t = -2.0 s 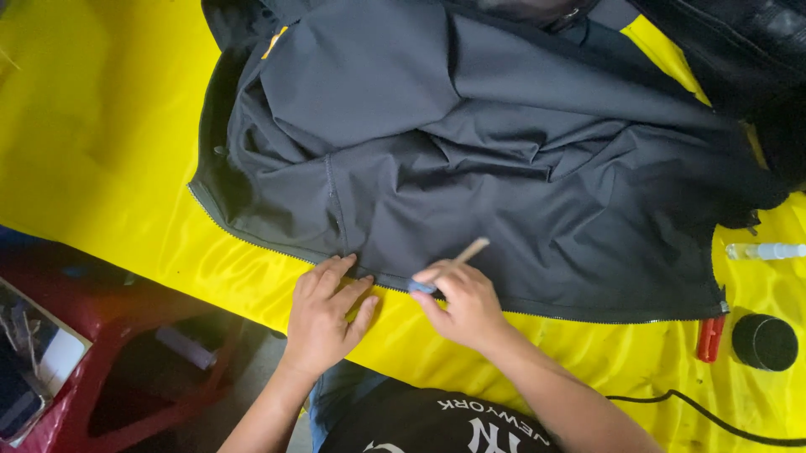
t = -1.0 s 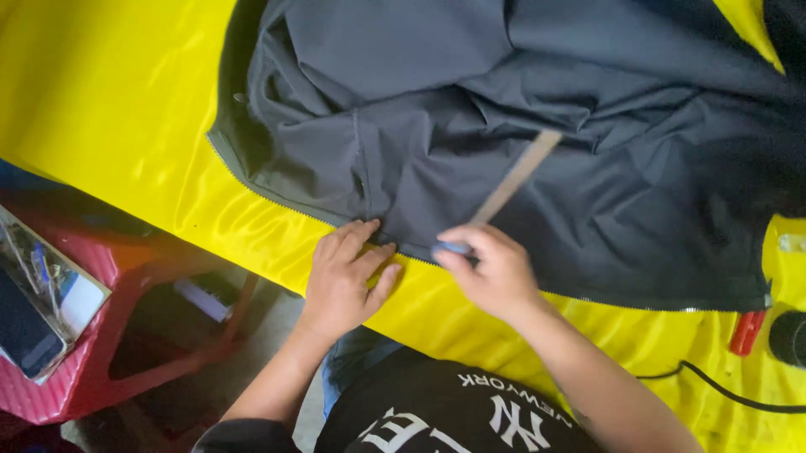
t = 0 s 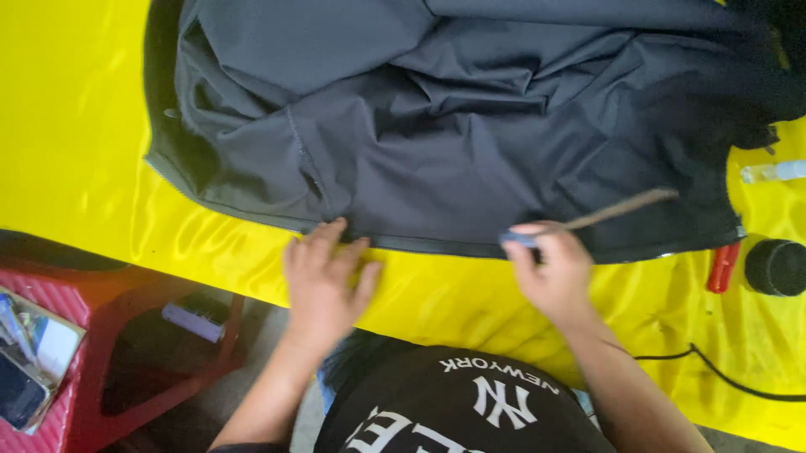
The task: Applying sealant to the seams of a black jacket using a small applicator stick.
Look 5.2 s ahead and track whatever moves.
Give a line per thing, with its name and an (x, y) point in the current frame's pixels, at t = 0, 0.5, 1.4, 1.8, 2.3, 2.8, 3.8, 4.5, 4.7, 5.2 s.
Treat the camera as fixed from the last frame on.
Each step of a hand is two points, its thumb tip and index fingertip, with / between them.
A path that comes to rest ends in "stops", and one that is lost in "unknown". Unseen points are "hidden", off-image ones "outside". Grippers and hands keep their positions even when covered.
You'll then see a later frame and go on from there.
wooden applicator stick with blue cloth tip: (588, 219) (629, 225) outside outside outside (744, 201) (671, 119) (679, 106) (675, 115) (641, 144)
black hooded jacket: (447, 86) (447, 86) (447, 86) (447, 86) (447, 86) (454, 86) (458, 84) (462, 84) stops
left hand: (380, 263)/(371, 244) (416, 279)/(405, 225) (403, 239)/(377, 184) (410, 238)/(384, 187) (407, 241)/(384, 193) (454, 253)/(449, 203) (589, 224)/(606, 159) (607, 220)/(622, 145) (600, 210)/(611, 148) (395, 251)/(385, 203)
right hand: (508, 241)/(513, 230) (539, 242)/(546, 232) outside (803, 268)/outside outside (679, 184)/(688, 180) (556, 131)/(580, 110) (689, 100)/(684, 96) (651, 111)/(661, 115) (560, 150)/(565, 146)

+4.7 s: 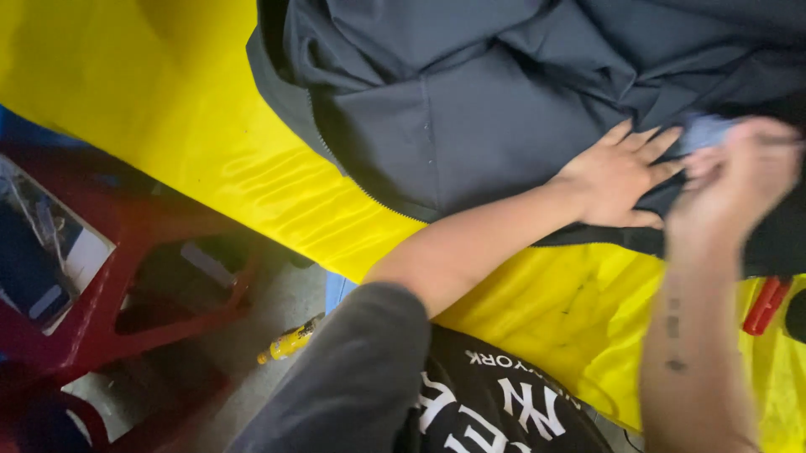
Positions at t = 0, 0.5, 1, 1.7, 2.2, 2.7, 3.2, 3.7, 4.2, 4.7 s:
wooden applicator stick with blue cloth tip: (762, 140) (720, 163) (536, 202) (563, 202) (525, 181) (522, 163) (555, 179) (542, 171) (530, 184) (513, 179)
left hand: (655, 226)/(681, 165) (439, 227)/(438, 177) (436, 205)/(443, 170) stops
right hand: (735, 132)/(745, 138) (628, 156)/(634, 153) (478, 213)/(481, 207) (507, 221)/(512, 211) (476, 211)/(483, 201) (473, 206)/(478, 196) (482, 213)/(487, 201) (466, 214)/(469, 202) (469, 215)/(472, 203) (466, 224)/(466, 216)

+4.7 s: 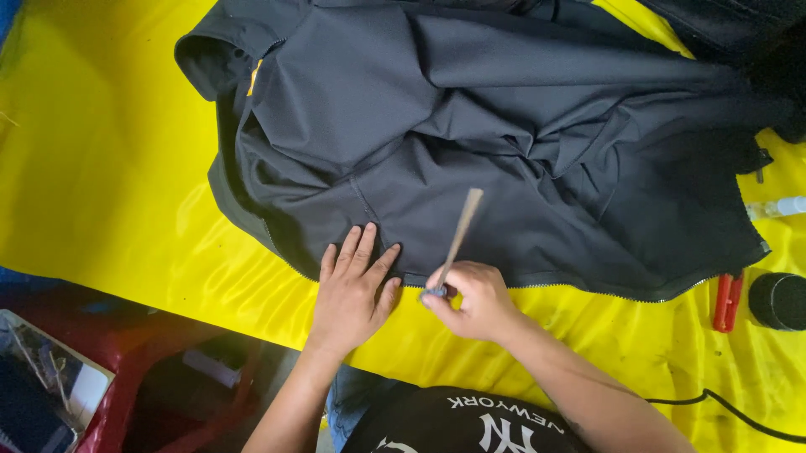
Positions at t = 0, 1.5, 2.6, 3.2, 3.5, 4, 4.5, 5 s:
wooden applicator stick with blue cloth tip: (456, 244) (465, 245) (475, 243) (446, 238) (427, 246) (446, 244) (440, 243) (417, 250)
right hand: (424, 293)/(423, 285) (424, 295)/(423, 282) (426, 297)/(425, 281) (413, 286)/(409, 272) (401, 281)/(397, 266) (406, 285)/(405, 269) (405, 295)/(404, 282) (407, 297)/(409, 289)

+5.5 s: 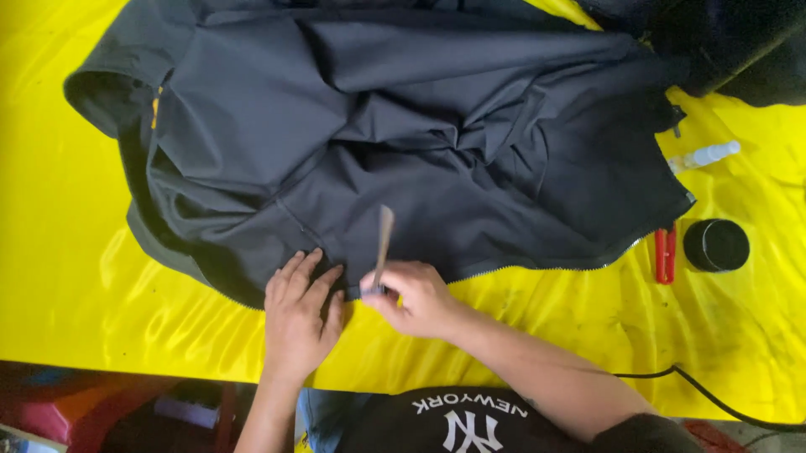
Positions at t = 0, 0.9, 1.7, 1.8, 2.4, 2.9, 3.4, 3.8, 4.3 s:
wooden applicator stick with blue cloth tip: (380, 253) (425, 263) (475, 289) (457, 274) (442, 231) (498, 234) (458, 252) (418, 297) (432, 292)
left hand: (341, 295)/(339, 269) (342, 295)/(341, 272) (385, 308)/(388, 293) (384, 304)/(386, 293) (391, 302)/(384, 293) (395, 299)/(387, 296) (398, 299)/(386, 296) (396, 299)/(388, 294) (399, 298)/(388, 290)
right hand: (364, 299)/(366, 296) (391, 285)/(391, 278) (410, 287)/(409, 276) (401, 288)/(399, 277) (446, 265)/(450, 262) (480, 262)/(485, 263) (459, 271)/(461, 272) (409, 302)/(409, 289) (429, 294)/(424, 286)

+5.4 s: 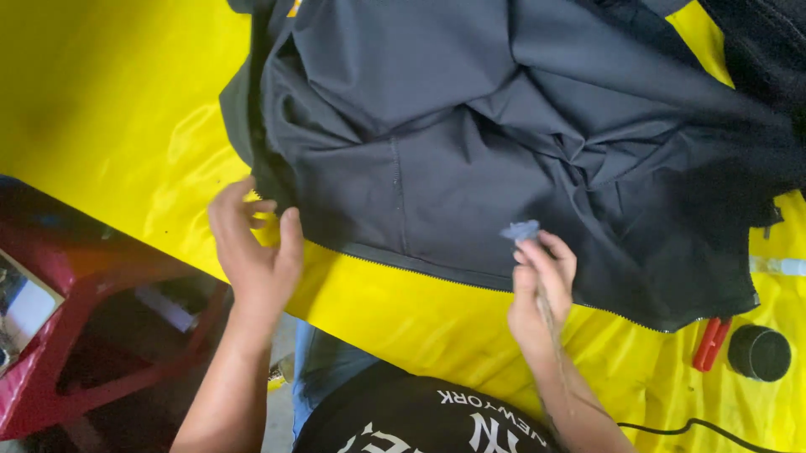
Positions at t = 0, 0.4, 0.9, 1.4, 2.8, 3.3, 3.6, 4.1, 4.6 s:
wooden applicator stick with blue cloth tip: (548, 321) (494, 320) (628, 223) (579, 305) (478, 323) (480, 325) (485, 324) (488, 327) (479, 326)
black hooded jacket: (510, 132) (510, 132) (572, 91) (512, 155) stops
left hand: (286, 208)/(251, 180) (307, 183)/(256, 148) (377, 39)/(362, 24) (236, 255)/(205, 233) (271, 246)/(255, 233) (278, 247)/(266, 234) (283, 245)/(271, 235) (283, 248)/(272, 238) (284, 253)/(275, 247)
right hand: (520, 265)/(517, 247) (460, 308)/(482, 267) (615, 193)/(614, 187) (531, 300)/(535, 278) (439, 294)/(438, 277) (442, 294)/(442, 277) (446, 293)/(445, 276) (450, 291)/(448, 279) (448, 286)/(446, 277)

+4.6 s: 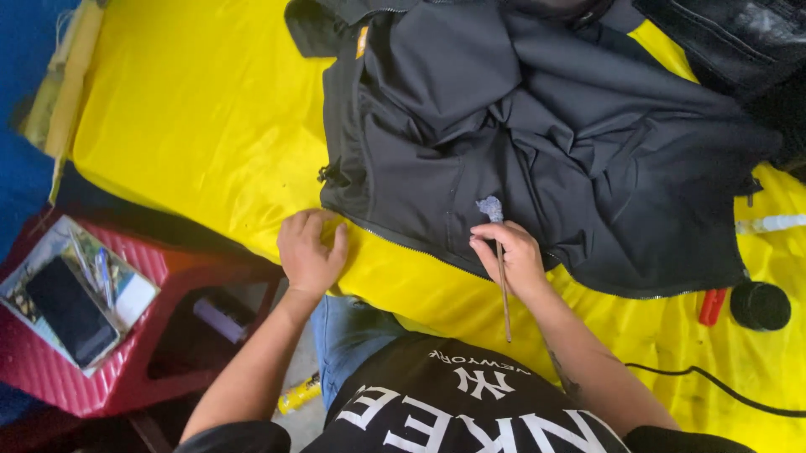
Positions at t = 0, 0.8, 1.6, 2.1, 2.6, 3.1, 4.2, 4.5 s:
wooden applicator stick with blue cloth tip: (501, 269) (498, 271) (506, 260) (445, 217) (479, 203) (507, 199) (488, 240) (441, 191)
left hand: (343, 225)/(336, 220) (462, 349)/(484, 342) (421, 229)/(419, 201) (416, 233)/(416, 204) (416, 235)/(416, 205) (411, 240)/(412, 226) (359, 218)/(357, 210) (358, 219)/(356, 210)
right hand: (473, 240)/(470, 233) (475, 238)/(471, 235) (452, 248)/(452, 232) (427, 239)/(427, 227) (451, 242)/(450, 226) (471, 244)/(469, 224) (434, 252)/(437, 240) (399, 220)/(400, 209)

